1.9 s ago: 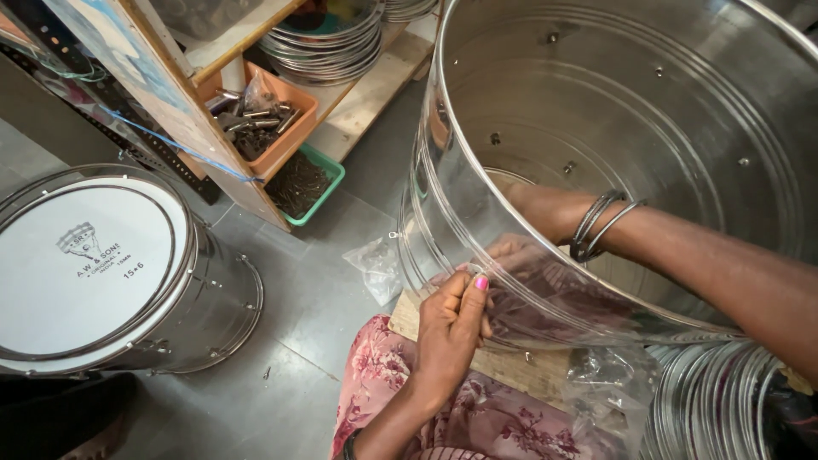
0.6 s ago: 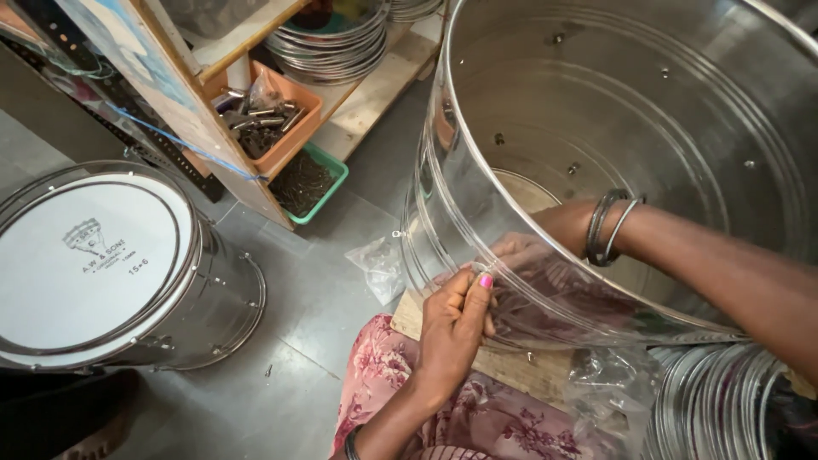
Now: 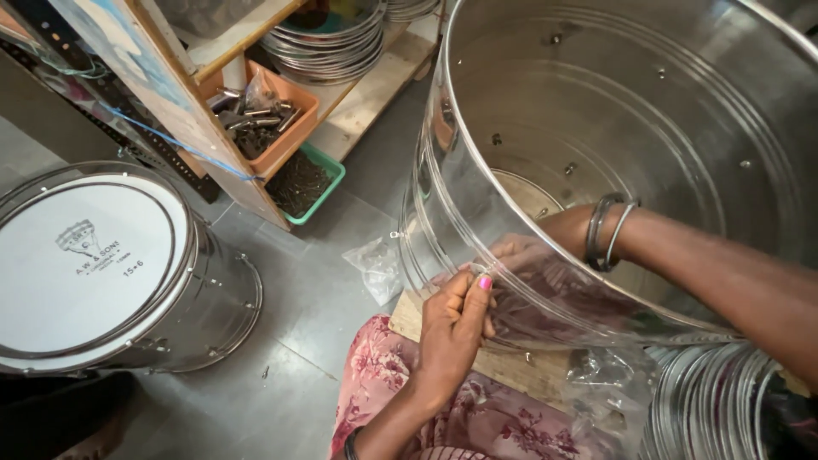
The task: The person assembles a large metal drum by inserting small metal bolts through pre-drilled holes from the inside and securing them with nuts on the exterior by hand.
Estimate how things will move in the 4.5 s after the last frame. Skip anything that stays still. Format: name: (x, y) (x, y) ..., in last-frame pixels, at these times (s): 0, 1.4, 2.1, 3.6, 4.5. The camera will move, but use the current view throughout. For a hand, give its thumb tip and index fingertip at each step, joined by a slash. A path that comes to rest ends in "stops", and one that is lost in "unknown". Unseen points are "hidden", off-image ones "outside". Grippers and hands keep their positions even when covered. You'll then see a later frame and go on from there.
left hand: (488, 282)/(498, 297) (486, 282)/(490, 305) (490, 283)/(494, 307) (493, 287)/(487, 287) (493, 287)/(479, 282)
right hand: (500, 267)/(505, 258) (508, 268)/(523, 250) (509, 266)/(509, 250) (513, 264)/(515, 245) (506, 265)/(510, 258)

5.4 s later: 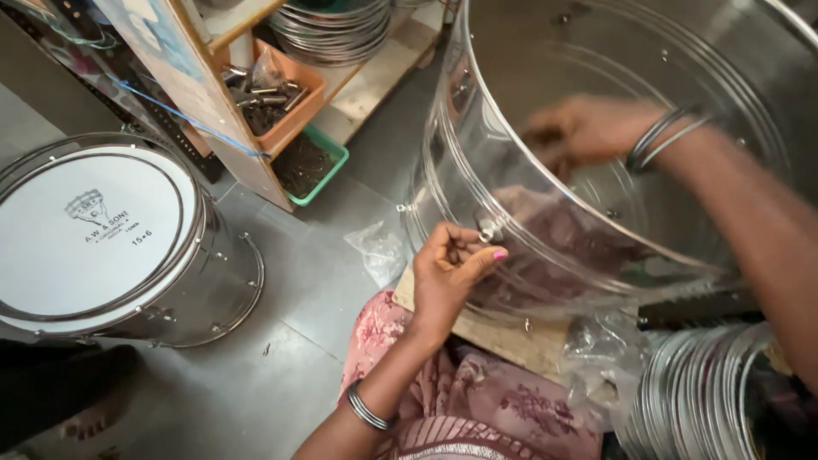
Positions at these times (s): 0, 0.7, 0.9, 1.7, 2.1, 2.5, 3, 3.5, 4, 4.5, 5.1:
large steel drum shell: (613, 147) (595, 210) stops
metal lug bolt: (488, 233) (468, 216) stops
metal lug bolt: hidden hidden hidden hidden hidden (595, 376) (540, 394) (544, 407) (540, 398) (536, 397) (564, 385)
left hand: (497, 253)/(478, 244) (406, 355)/(400, 356) (419, 358)/(414, 357) (427, 366)/(422, 366) (429, 358)/(425, 358) (504, 393)/(501, 382) (530, 411)/(533, 395) (531, 420)/(535, 402) (531, 410)/(535, 392) (526, 409)/(534, 391) (572, 396)/(569, 379)
right hand: (540, 164)/(538, 148) (799, 336)/(793, 327) (641, 373)/(633, 366) (572, 386)/(567, 385) (589, 373)/(584, 373) (599, 388)/(587, 373) (578, 406)/(548, 385) (577, 400)/(551, 390) (558, 402)/(550, 395) (566, 398)/(544, 385) (592, 396)/(584, 375)

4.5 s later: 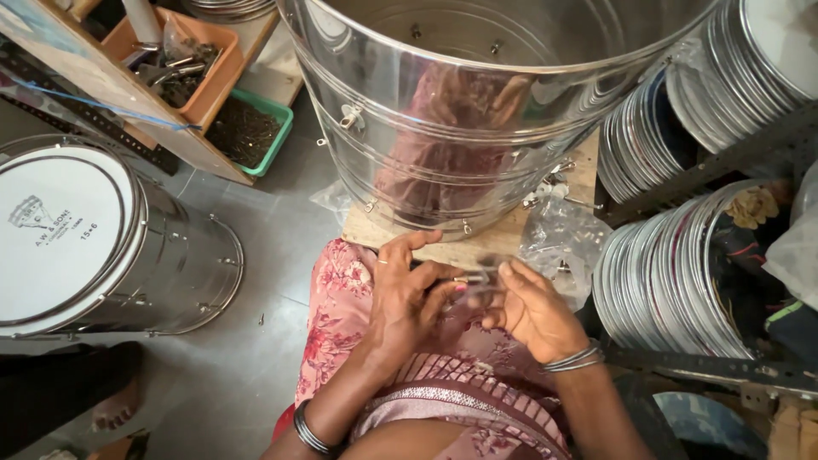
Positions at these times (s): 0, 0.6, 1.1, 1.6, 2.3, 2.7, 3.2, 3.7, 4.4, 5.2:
metal lug bolt: (470, 279) (477, 254) (519, 135) outside outside outside outside outside outside outside
round metal washer: hidden hidden hidden hidden hidden (574, 174) (704, 81) outside outside outside
left hand: (456, 288)/(456, 269) (481, 261)/(472, 244) outside outside outside outside outside outside outside outside
right hand: (504, 276)/(485, 270) (510, 261)/(503, 244) (760, 7)/outside (644, 134)/(644, 142) (537, 198)/(540, 193) (581, 164)/(582, 158) (713, 88)/(729, 67) (685, 2)/outside outside outside

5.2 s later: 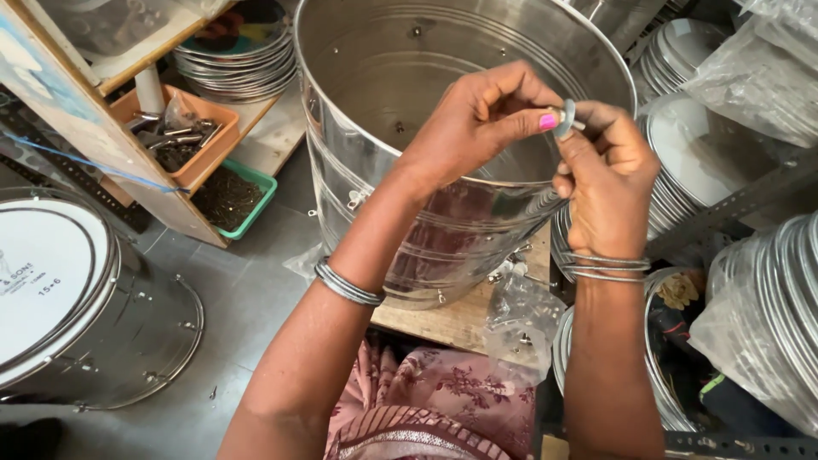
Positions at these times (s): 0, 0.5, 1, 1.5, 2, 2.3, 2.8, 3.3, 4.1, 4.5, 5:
large steel drum shell: (460, 134) (462, 128) (455, 130) (447, 130) (454, 132) (462, 145) (481, 153) (487, 136) (477, 134) stops
metal lug bolt: (565, 120) (447, 80) (251, 279) (366, 222) (375, 211) (371, 212) (348, 224) (350, 223) (349, 226) (344, 233) (348, 234)
round metal washer: (565, 120) (457, 80) (261, 277) (372, 218) (379, 207) (375, 207) (353, 219) (351, 219) (351, 223) (347, 229) (351, 231)
left hand: (552, 118)/(554, 109) (435, 90)/(440, 73) (249, 281)/(250, 270) (367, 234)/(360, 224) (377, 218)/(369, 212) (370, 216)/(362, 213) (351, 227)/(344, 222) (351, 226)/(342, 247) (348, 229)/(353, 254) (346, 236)/(355, 261) (350, 236)/(356, 262)
right hand: (563, 129)/(569, 115) (578, 133)/(579, 105) (522, 199)/(567, 167) (400, 175)/(462, 165) (399, 179)/(459, 170) (389, 184)/(439, 172) (392, 179)/(421, 194) (403, 156)/(380, 160) (371, 205)/(378, 218) (356, 223)/(357, 216) (350, 220)/(342, 210)

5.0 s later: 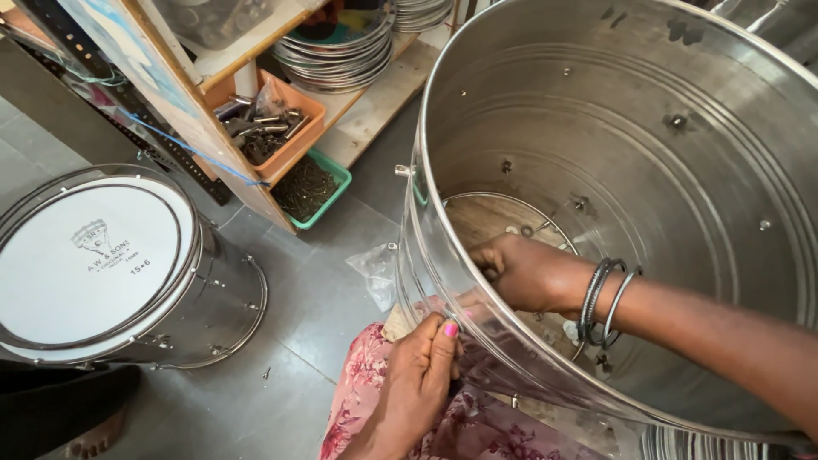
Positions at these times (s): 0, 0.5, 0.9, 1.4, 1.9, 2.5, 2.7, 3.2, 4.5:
large steel drum shell: (613, 215) (604, 215) (601, 215) (598, 217) (596, 223) (603, 218) (607, 221) (609, 221) (618, 217)
right hand: (458, 311)/(444, 286) (460, 308)/(474, 309) (463, 307)/(483, 302) (464, 308)/(494, 303) (462, 320)/(477, 300) (473, 316)/(472, 297) (471, 325)/(459, 311) (465, 318)/(493, 306) (461, 323)/(458, 311)

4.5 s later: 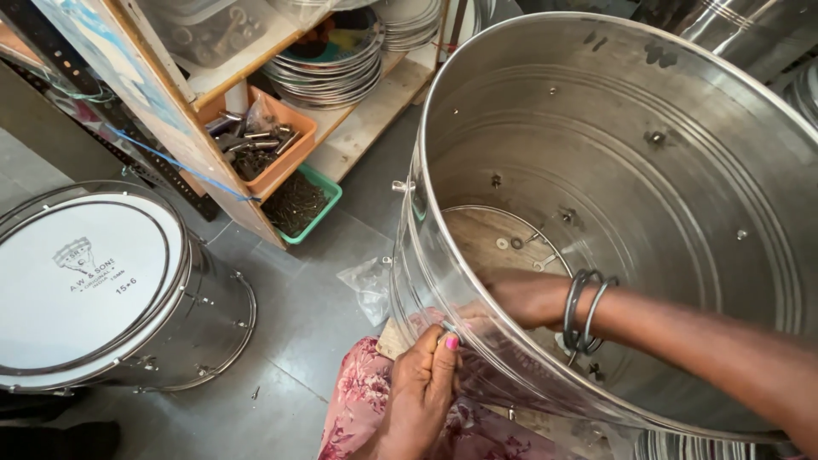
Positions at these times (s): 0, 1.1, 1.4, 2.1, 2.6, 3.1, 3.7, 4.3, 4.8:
left hand: (452, 338)/(453, 363) (451, 340)/(456, 365) (451, 342)/(437, 355) (447, 352)/(439, 353) (447, 338)/(456, 362) (454, 354)/(439, 350) (453, 356)/(434, 363) (454, 348)/(439, 352) (456, 346)/(436, 352)
right hand: (459, 331)/(455, 320) (453, 322)/(462, 318) (451, 316)/(459, 324) (461, 327)/(479, 329) (464, 323)/(462, 330) (467, 325)/(472, 324) (462, 332)/(463, 333) (469, 331)/(464, 323) (473, 332)/(458, 313)

